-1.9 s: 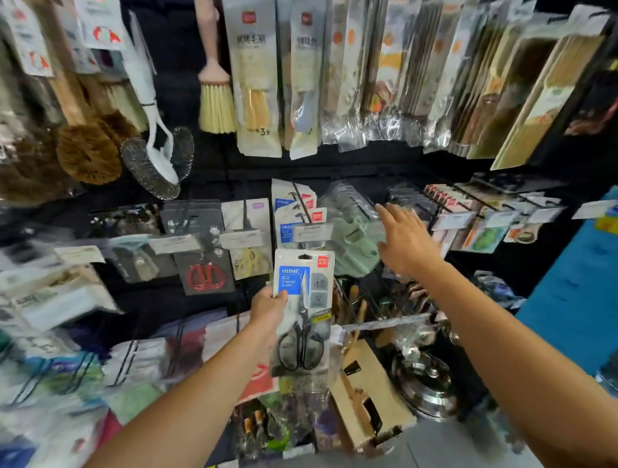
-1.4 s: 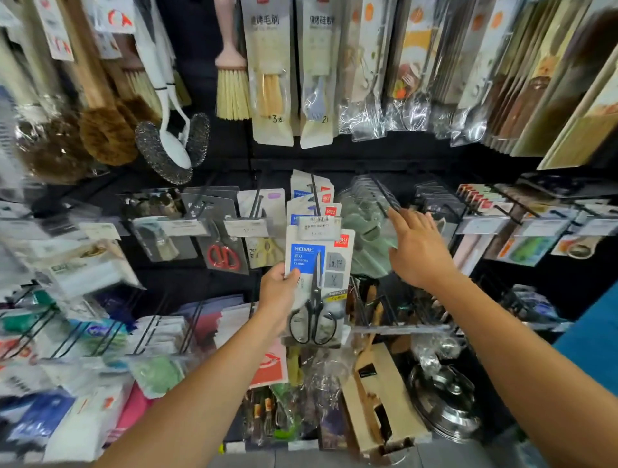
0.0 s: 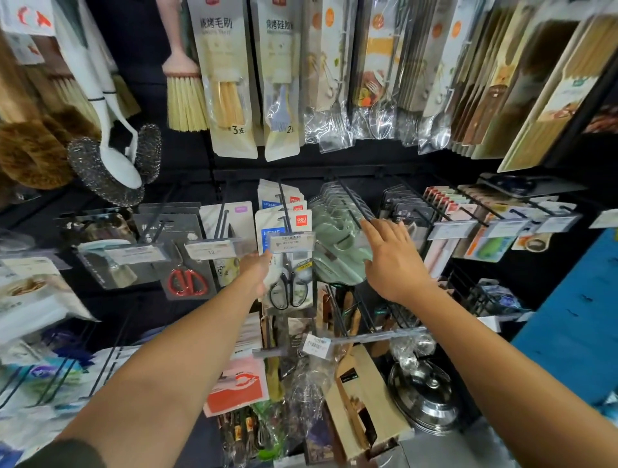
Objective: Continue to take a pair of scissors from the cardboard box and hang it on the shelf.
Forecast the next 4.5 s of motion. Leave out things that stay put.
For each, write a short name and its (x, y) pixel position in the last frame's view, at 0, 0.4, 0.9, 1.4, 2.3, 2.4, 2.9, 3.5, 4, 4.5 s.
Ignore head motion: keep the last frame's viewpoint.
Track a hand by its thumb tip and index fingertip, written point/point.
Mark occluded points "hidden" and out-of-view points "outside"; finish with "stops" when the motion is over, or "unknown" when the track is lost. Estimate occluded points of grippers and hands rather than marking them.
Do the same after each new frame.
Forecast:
left hand: (271, 251)/(263, 254) (267, 270)/(253, 266) (179, 434)/(179, 423) outside outside outside outside outside outside outside
right hand: (372, 256)/(365, 215) (372, 262)/(366, 217) (237, 416)/(228, 385) outside outside outside outside outside outside outside

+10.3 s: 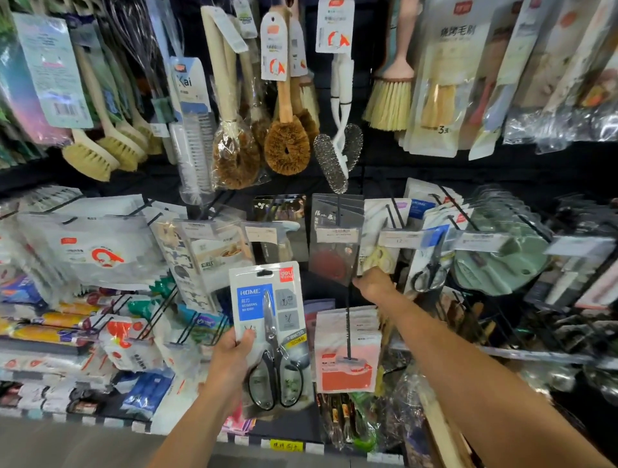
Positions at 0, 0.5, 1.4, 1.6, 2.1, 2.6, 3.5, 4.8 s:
black-handled scissors on white and blue card: (270, 336) (413, 335) (492, 303) (496, 304) (487, 295) (460, 263) (482, 256) hidden
left hand: (251, 329)/(260, 325) (377, 329)/(382, 322) (437, 295)/(445, 285) (436, 299)/(446, 287) (434, 286)/(440, 277) (426, 260)/(417, 257) (433, 307)/(424, 310) outside
right hand: (353, 279)/(359, 287) (496, 275)/(489, 275) (543, 260)/(550, 228) (542, 260)/(549, 227) (540, 259)/(547, 224) (542, 259)/(549, 223) (522, 279)/(515, 252) outside

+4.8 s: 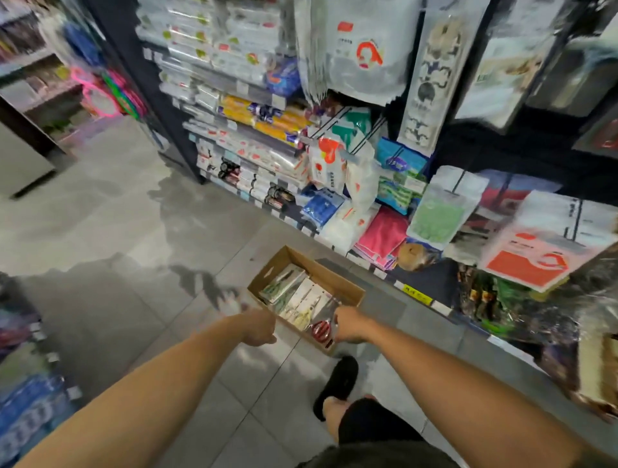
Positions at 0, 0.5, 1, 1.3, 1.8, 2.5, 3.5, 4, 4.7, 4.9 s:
red-handled scissors on dark grey card: (325, 323) (325, 323) (325, 323) (325, 323) (333, 319) (332, 320) (324, 312) (328, 290) (383, 154) (409, 126)
green-handled scissors on white card: (280, 285) (280, 285) (280, 285) (280, 285) (284, 283) (285, 284) (287, 289) (298, 271) (328, 128) (350, 89)
left hand: (277, 330)/(265, 329) (271, 271)/(267, 271) (266, 262)/(263, 266) (275, 279)/(274, 278) (286, 294)/(277, 284) (286, 293)/(277, 284) (284, 285)/(281, 286) (291, 265)/(292, 269) (315, 123)/(318, 121) (334, 83)/(337, 80)
right hand: (334, 335)/(337, 330) (317, 284)/(322, 286) (308, 287)/(310, 288) (307, 308)/(314, 310) (318, 326)/(343, 330) (319, 324)/(343, 330) (319, 315)/(327, 318) (335, 292)/(331, 294) (389, 164)/(379, 168) (414, 136)/(413, 133)

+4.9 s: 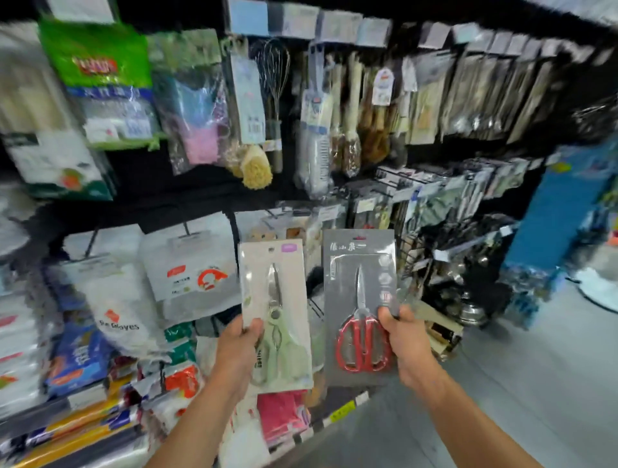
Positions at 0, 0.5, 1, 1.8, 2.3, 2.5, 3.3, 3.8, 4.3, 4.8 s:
red-handled scissors on dark grey card: (360, 307) (498, 305) (564, 322) (448, 261) (412, 240) (408, 231) (399, 228) (387, 224) (383, 213) (383, 213)
green-handled scissors on white card: (275, 316) (394, 306) (456, 320) (393, 265) (390, 258) (390, 257) (390, 257) (392, 258) (400, 255) (425, 257)
left hand: (259, 321)/(266, 317) (380, 311)/(388, 304) (443, 324)/(452, 317) (386, 272)/(387, 265) (381, 268)/(384, 260) (381, 268)/(382, 260) (380, 268)/(383, 259) (384, 270)/(382, 262) (392, 266)/(393, 258) (417, 266)/(418, 260)
right hand: (377, 310)/(373, 309) (521, 305)/(511, 302) (582, 327)/(577, 323) (451, 249)/(450, 250) (415, 232)/(415, 234) (411, 227)/(412, 225) (400, 223)/(406, 224) (391, 217)/(389, 221) (397, 219)/(394, 224) (465, 199)/(461, 196)

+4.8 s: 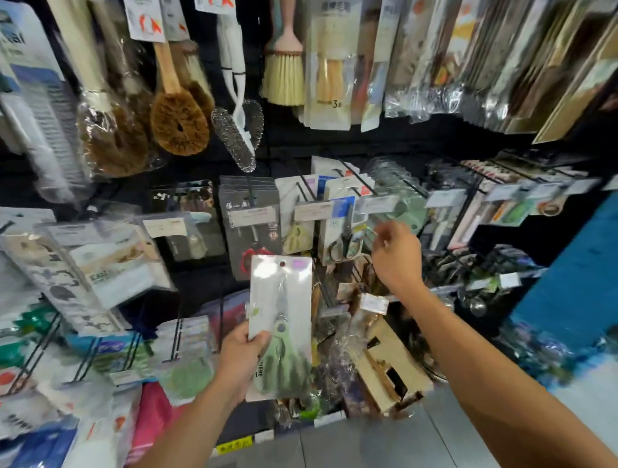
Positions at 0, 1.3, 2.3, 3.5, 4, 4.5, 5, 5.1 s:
green-handled scissors on white card: (280, 326) (311, 267) (313, 266) (302, 237) (296, 225) stops
left hand: (266, 336)/(270, 327) (296, 280)/(296, 265) (295, 277)/(296, 262) (291, 243)/(290, 240) (286, 239)/(282, 247) (291, 275)/(292, 279) (251, 385)/(248, 388) (222, 438)/(216, 447)
right hand: (379, 241)/(375, 235) (366, 223)/(358, 189) (365, 222)/(358, 188) (367, 223)/(359, 190) (369, 223)/(359, 191) (371, 224)/(364, 184) (309, 341)/(293, 319) (291, 388)/(277, 370)

